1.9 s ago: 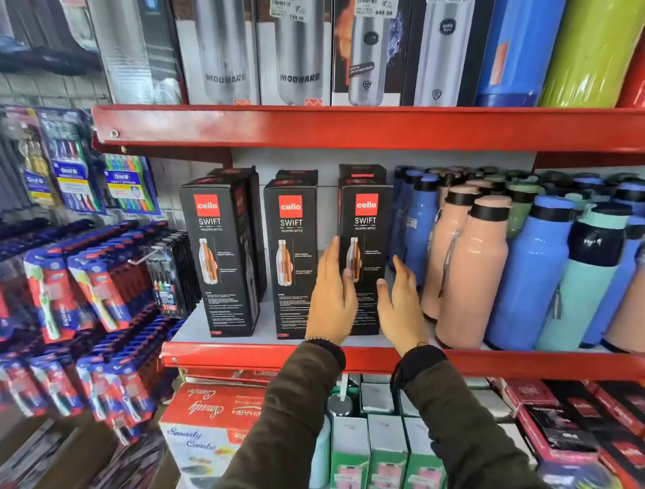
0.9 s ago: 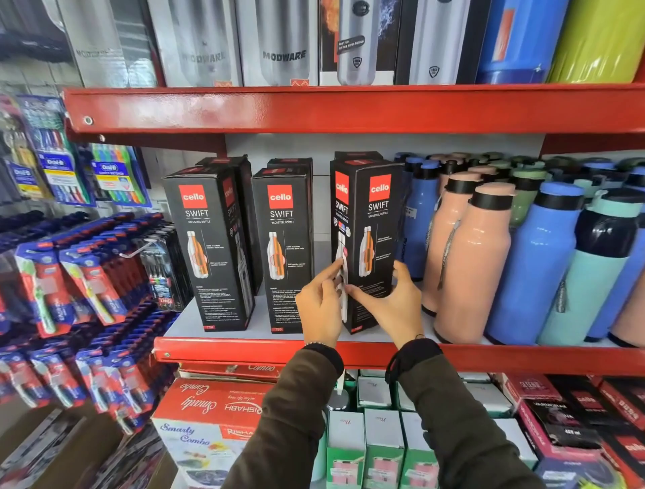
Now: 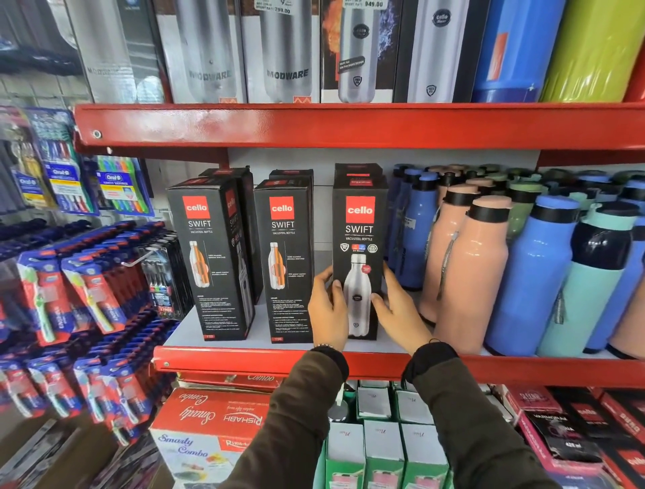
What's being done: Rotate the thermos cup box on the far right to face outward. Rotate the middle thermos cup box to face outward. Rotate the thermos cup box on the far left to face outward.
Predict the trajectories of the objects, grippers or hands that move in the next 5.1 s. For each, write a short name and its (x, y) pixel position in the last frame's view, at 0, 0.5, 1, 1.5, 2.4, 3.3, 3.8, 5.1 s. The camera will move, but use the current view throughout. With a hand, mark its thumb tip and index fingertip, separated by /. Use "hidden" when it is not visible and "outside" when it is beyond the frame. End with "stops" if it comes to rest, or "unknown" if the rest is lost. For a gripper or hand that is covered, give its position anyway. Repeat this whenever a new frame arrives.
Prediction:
left hand: (333, 284)/(331, 269) (334, 284)/(332, 269) (337, 284)/(331, 267) (282, 283)/(269, 262) (243, 280)/(264, 275) (255, 288)/(256, 275) (264, 296)/(262, 279) (182, 281)/(189, 267)
right hand: (372, 297)/(375, 260) (374, 294)/(378, 259) (381, 292)/(390, 269) (327, 295)/(332, 273) (269, 301)/(310, 269) (290, 299)/(303, 261) (303, 300)/(309, 268) (222, 300)/(239, 280)

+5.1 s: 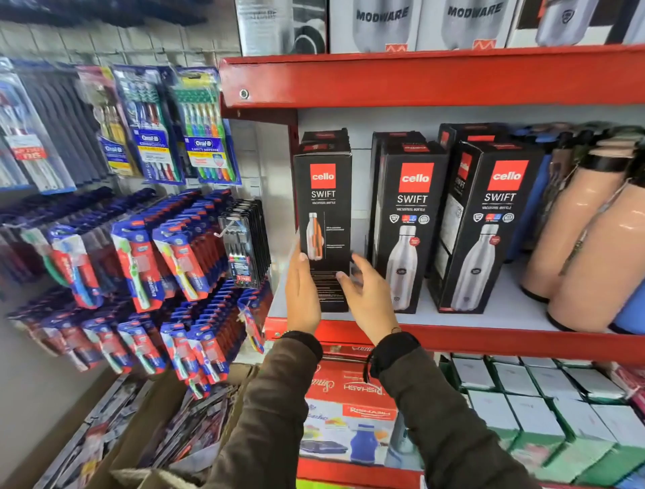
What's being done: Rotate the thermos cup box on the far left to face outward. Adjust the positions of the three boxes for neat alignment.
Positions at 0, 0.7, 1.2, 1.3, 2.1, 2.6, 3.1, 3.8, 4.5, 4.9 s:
black Cello Swift bottle box: (324, 228) (318, 222) (307, 225) (307, 225) (320, 225) (321, 231) (319, 235) stops
left hand: (302, 255)/(299, 240) (274, 254)/(293, 247) (285, 249)/(294, 234) (287, 251)/(295, 240) (299, 257)/(302, 244) (301, 266)/(303, 255) (300, 272)/(303, 262) (388, 272)/(381, 242) (380, 270)/(372, 263) (380, 279)/(374, 269)
right hand: (339, 274)/(349, 253) (306, 272)/(337, 242) (314, 273)/(340, 232) (320, 269)/(341, 233) (333, 266)/(342, 239) (338, 271)/(344, 250) (341, 279)/(346, 256) (421, 274)/(432, 257) (422, 276)/(420, 266) (426, 287)/(423, 276)

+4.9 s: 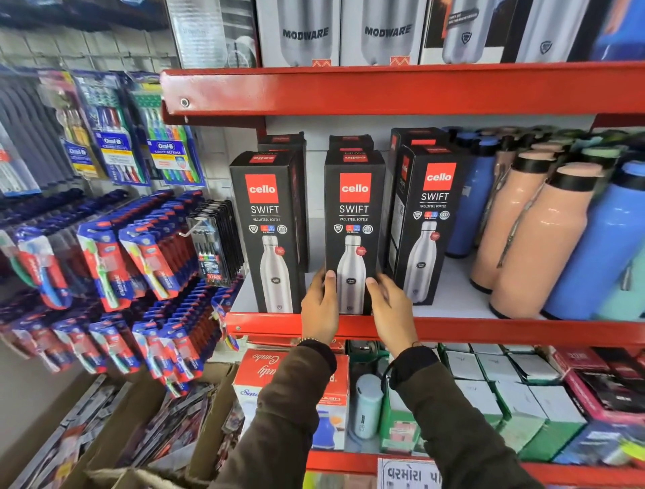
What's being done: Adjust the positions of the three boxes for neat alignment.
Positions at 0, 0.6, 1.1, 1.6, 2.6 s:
black Cello Swift bottle box: (425, 226) (425, 226) (426, 227) (423, 228) (431, 237)
left hand: (329, 273)/(327, 265) (335, 284)/(323, 261) (407, 268)/(396, 244) (401, 268)/(394, 257) (407, 287)/(399, 272)
right hand: (370, 280)/(371, 270) (411, 283)/(403, 270) (439, 269)/(444, 258) (444, 271)/(440, 262) (453, 286)/(446, 280)

